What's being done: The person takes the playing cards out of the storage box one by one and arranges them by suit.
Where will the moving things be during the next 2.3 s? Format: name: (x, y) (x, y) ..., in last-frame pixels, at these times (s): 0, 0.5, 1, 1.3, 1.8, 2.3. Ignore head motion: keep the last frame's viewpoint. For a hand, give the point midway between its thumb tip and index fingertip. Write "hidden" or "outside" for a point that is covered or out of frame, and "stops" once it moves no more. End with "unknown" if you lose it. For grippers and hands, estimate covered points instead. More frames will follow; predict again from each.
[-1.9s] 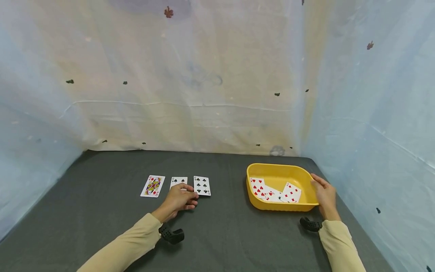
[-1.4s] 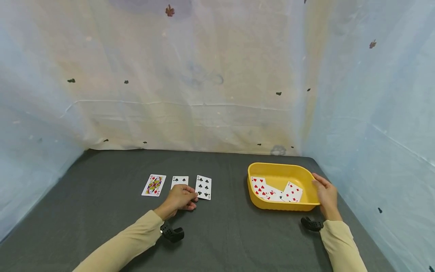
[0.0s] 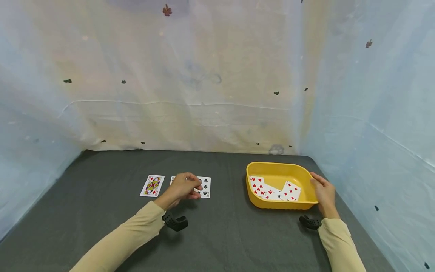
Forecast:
left hand: (197, 183) (211, 177) (229, 170) (237, 167) (253, 169) (266, 171)

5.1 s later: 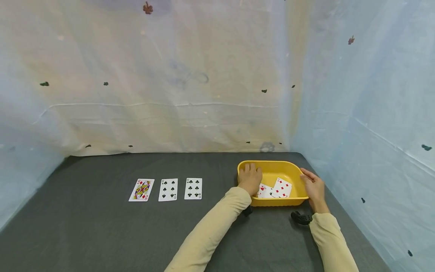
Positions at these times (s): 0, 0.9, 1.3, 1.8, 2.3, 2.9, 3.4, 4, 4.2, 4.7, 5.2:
seven of hearts card: hidden hidden hidden (262, 179) (261, 175) (253, 167) (239, 165) (225, 170) (221, 172) (216, 179) (214, 184)
left hand: (255, 181) (264, 179) (263, 179) (260, 176) (255, 171) (240, 167) (229, 174) (217, 179) (214, 182) (208, 186) (208, 191)

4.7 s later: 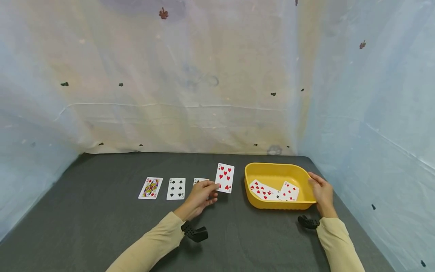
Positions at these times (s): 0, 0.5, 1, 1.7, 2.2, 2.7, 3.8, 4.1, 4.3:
seven of hearts card: (224, 178) (222, 184) (227, 188) (228, 190) (228, 191) (232, 194) stops
left hand: (216, 187) (215, 191) (220, 195) (221, 198) (222, 197) (226, 184) (260, 177) (263, 179) (264, 180)

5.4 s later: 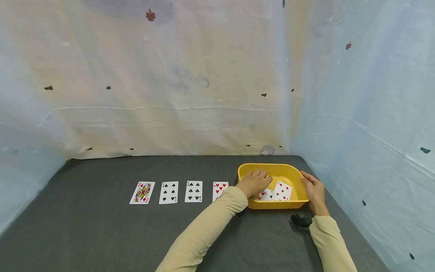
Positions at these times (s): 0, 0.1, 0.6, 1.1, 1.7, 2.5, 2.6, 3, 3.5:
eight of hearts card: hidden (262, 195) (261, 195) (260, 195) (261, 195) (262, 193) (262, 193) (265, 189) (268, 180)

